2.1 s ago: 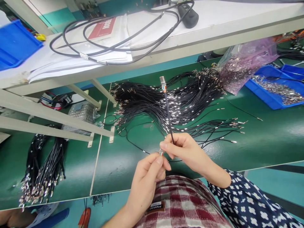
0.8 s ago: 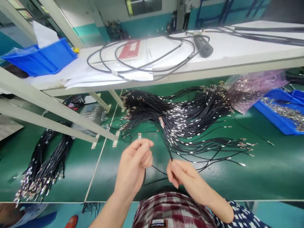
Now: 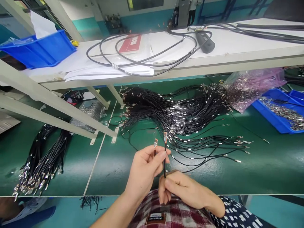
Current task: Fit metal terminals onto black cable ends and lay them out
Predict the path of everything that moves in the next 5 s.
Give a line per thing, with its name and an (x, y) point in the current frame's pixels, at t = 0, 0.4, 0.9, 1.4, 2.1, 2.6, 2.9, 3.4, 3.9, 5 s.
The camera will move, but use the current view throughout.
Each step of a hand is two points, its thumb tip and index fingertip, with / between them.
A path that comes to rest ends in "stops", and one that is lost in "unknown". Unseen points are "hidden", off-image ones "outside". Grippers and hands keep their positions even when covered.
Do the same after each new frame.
black cable with metal terminals: (165, 166) (176, 202) (178, 204) stops
left hand: (166, 150)/(168, 154) (177, 167)/(170, 173) (175, 171)/(169, 175) (176, 170)/(170, 176) (171, 165)/(174, 171) (172, 167)/(175, 175) (170, 167)/(176, 174) (169, 166)/(176, 174) (169, 166)/(167, 176) (167, 163)/(165, 172)
right hand: (165, 180)/(164, 205) (171, 143)/(176, 155) (168, 144)/(179, 157) (169, 144)/(178, 156) (165, 153)/(168, 165) (166, 156)/(169, 168) (169, 158)/(171, 169) (167, 159)/(169, 167) (167, 164)/(169, 163) (173, 155)/(175, 160)

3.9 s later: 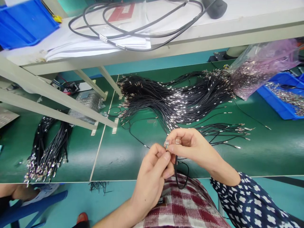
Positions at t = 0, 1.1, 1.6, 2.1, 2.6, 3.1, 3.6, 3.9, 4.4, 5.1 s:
black cable with metal terminals: (181, 187) (180, 186) (170, 149) (170, 164) stops
black cable with metal terminals: (145, 146) (145, 146) (145, 146) (145, 146) (179, 161) (183, 159) (184, 176) (240, 109) (187, 115) (169, 120)
left hand: (169, 152)/(168, 161) (167, 148)/(164, 157) (88, 151)/(89, 155) (134, 143)/(132, 146) (149, 149)/(150, 146) (122, 143)/(124, 143) (141, 142)/(142, 144) (175, 163)/(177, 172) (177, 155)/(180, 160) (174, 156)/(174, 168)
right hand: (167, 149)/(169, 149) (173, 141)/(176, 146) unknown

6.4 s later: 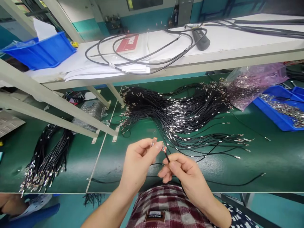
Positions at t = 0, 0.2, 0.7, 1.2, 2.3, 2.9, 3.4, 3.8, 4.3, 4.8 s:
black cable with metal terminals: (168, 160) (169, 161) (170, 176) (170, 179) (169, 179) (168, 179) (178, 165) (183, 174) stops
black cable with metal terminals: hidden hidden hidden hidden (190, 161) (190, 161) (190, 161) (190, 161) (169, 156) (178, 148)
left hand: (162, 143)/(161, 152) (163, 142)/(162, 154) (168, 143)/(169, 155) (172, 150)/(171, 154) (168, 144)/(165, 153) (167, 143)/(162, 157) (86, 140)/(94, 146) (99, 162)/(96, 162) (166, 153)/(165, 153) (165, 146)/(166, 148)
right hand: (168, 161)/(164, 165) (168, 163)/(164, 168) (167, 164)/(163, 169) (169, 164)/(166, 169) (169, 164)/(166, 170) (167, 168)/(164, 173) unknown

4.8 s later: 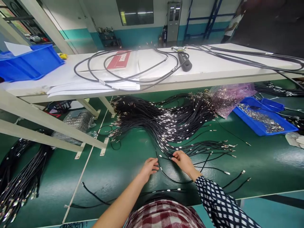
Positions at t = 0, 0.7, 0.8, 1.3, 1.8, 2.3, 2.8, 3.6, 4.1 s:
black cable with metal terminals: (170, 159) (178, 139) (173, 150) (180, 157) (177, 160) (172, 183) (153, 223) (155, 189) (158, 201)
left hand: (158, 158)/(159, 159) (179, 151)/(183, 157) (166, 142)/(172, 147) (148, 121)/(151, 121) (137, 118)/(141, 118) (163, 173)/(160, 178) (152, 166)/(153, 163) (160, 160)/(154, 178) (160, 162)/(159, 175)
right hand: (172, 160)/(172, 159) (180, 139)/(178, 139) (178, 155)/(175, 155) (203, 158)/(198, 153) (215, 166)/(210, 162) (176, 160)/(172, 153) (156, 178)/(154, 185) (152, 188)/(156, 194) (155, 185)/(158, 191)

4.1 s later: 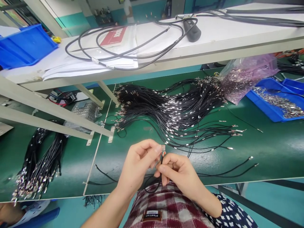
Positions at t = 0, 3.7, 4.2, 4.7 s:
black cable with metal terminals: (159, 181) hidden hidden (150, 171)

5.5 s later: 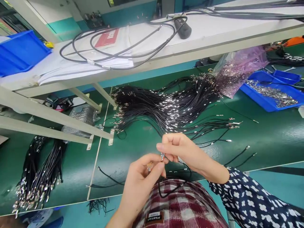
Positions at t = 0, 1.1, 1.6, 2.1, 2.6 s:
black cable with metal terminals: (171, 191) (176, 191) (173, 189) (173, 187) (166, 161)
left hand: (164, 162)/(166, 164) (161, 174)/(170, 168) (161, 167)/(162, 165) (161, 166)/(164, 166) (160, 158)/(158, 156)
right hand: (156, 146)/(168, 155) (158, 147)/(169, 156) (157, 147)/(170, 155) (157, 146)/(170, 154) (164, 139)/(164, 146)

